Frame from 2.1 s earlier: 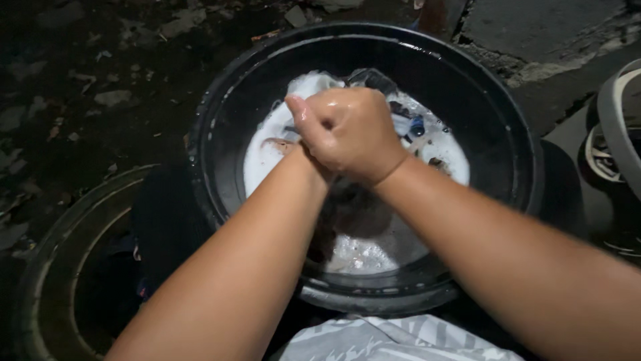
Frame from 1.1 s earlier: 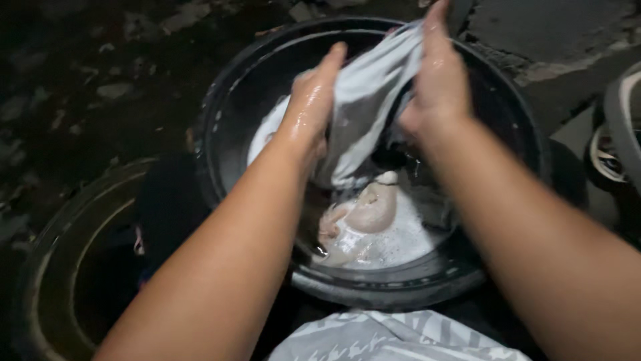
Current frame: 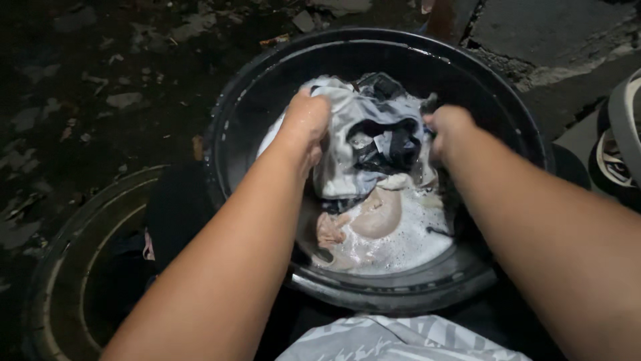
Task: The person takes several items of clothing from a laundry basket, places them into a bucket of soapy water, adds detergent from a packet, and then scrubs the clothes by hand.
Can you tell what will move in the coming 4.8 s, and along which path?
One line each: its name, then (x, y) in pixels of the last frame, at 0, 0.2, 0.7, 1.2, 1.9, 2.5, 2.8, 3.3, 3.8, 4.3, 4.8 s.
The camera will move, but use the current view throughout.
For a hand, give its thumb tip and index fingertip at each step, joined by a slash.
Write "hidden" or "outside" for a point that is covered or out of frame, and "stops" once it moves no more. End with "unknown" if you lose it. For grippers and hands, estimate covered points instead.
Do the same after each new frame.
light grey garment with black trim: (366, 140) (352, 135) (343, 127) (345, 156) (347, 191) (365, 142) (369, 126) (368, 156) (354, 149) (345, 188) (355, 161)
left hand: (330, 101)/(333, 85) (317, 89)/(318, 71) (311, 82)/(324, 67) (321, 86)/(344, 88) (347, 79)/(374, 86) (358, 69)/(372, 100) (329, 60)/(342, 82) (362, 88)/(381, 99) (327, 68)/(340, 88) (317, 70)/(356, 79) (344, 72)/(376, 85)
right hand: (423, 108)/(418, 112) (369, 122)/(366, 121) (425, 107)/(409, 101) (377, 67)/(355, 71) (308, 83)/(321, 97) (375, 55)/(370, 83) (413, 29)/(395, 63) (343, 52)/(351, 82) (336, 73)/(346, 83) (309, 70)/(313, 79) (314, 79)/(320, 85)

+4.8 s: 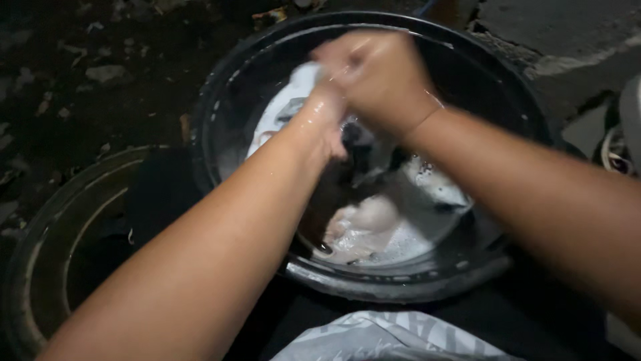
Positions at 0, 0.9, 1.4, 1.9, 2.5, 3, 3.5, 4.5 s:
light grey garment with black trim: (363, 150) (354, 175) (357, 189) (360, 191) (358, 102) (386, 168) (378, 154) (371, 180)
left hand: (358, 53)/(390, 71) (354, 80)/(372, 86) (350, 88)/(373, 96) (363, 97)/(380, 111) (311, 66)/(347, 78) (377, 101)/(398, 113) (365, 86)/(376, 124) (373, 98)/(395, 107)
right hand: (329, 57)/(333, 66) (335, 87)/(333, 95) (333, 85)/(330, 110) (329, 94)/(340, 123) (374, 39)/(363, 50) (356, 73)/(363, 93) (367, 71)/(376, 93) (339, 95)/(346, 123)

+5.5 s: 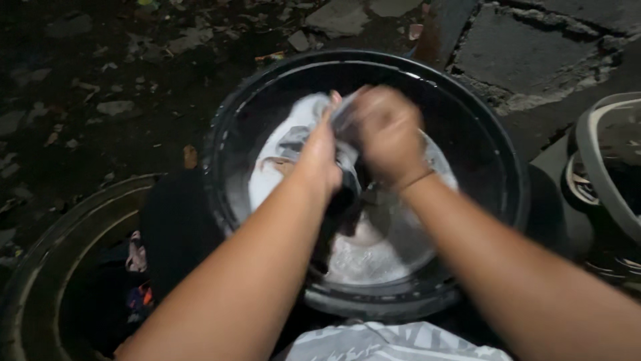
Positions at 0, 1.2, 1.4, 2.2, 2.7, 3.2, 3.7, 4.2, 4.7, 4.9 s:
light grey garment with black trim: (347, 160) (361, 154) (366, 141) (356, 207) (366, 161) (357, 194) (362, 166) (359, 167) (349, 142) (348, 150)
left hand: (317, 102)/(340, 106) (316, 80)/(332, 98) (351, 88)/(360, 106) (359, 114)/(378, 122) (358, 84)/(386, 98) (351, 96)/(380, 109) (339, 84)/(374, 101) (327, 117)/(337, 129) (323, 82)/(347, 93) (330, 99)/(354, 104)
right hand: (360, 104)/(357, 117) (380, 79)/(382, 103) (384, 82)/(379, 97) (328, 113)/(337, 125) (382, 75)/(369, 95) (318, 76)/(332, 119) (340, 62)/(350, 93) (402, 118)/(391, 116) (366, 74)/(357, 97) (366, 69)/(347, 99)

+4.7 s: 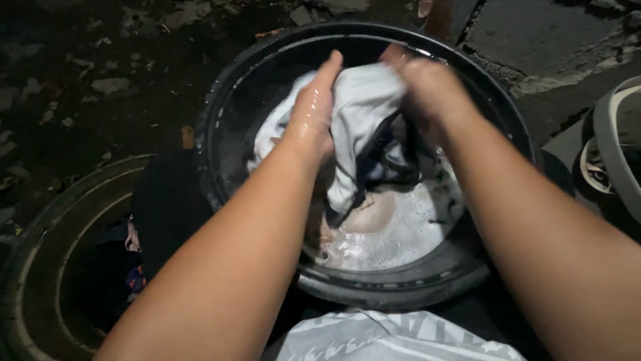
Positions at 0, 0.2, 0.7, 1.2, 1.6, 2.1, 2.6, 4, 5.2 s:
light grey garment with black trim: (366, 125) (365, 134) (364, 195) (383, 128) (360, 200) (376, 170) (356, 189) (368, 120) (388, 108)
left hand: (342, 59)/(366, 72) (347, 78)/(372, 84) (349, 94)/(378, 99) (360, 63)/(371, 92) (335, 93)/(357, 102) (374, 86)/(393, 104) (339, 74)/(381, 91) (333, 65)/(354, 76) (383, 108)/(375, 107)
right hand: (389, 50)/(377, 76) (393, 44)/(368, 77) (332, 115)/(341, 130) (416, 42)/(391, 66) (320, 118)/(331, 134) (376, 74)/(377, 82) (347, 91)/(344, 106) (386, 49)/(372, 78) (449, 27)/(433, 52)

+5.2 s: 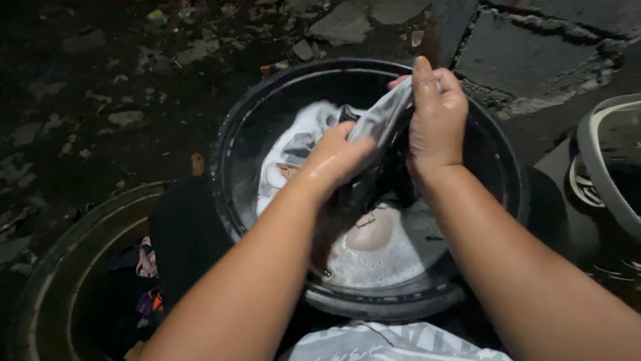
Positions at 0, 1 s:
light grey garment with black trim: (379, 135) (364, 177)
left hand: (374, 135)/(367, 134) (356, 121)/(363, 128)
right hand: (426, 65)/(415, 86) (360, 106)/(368, 118)

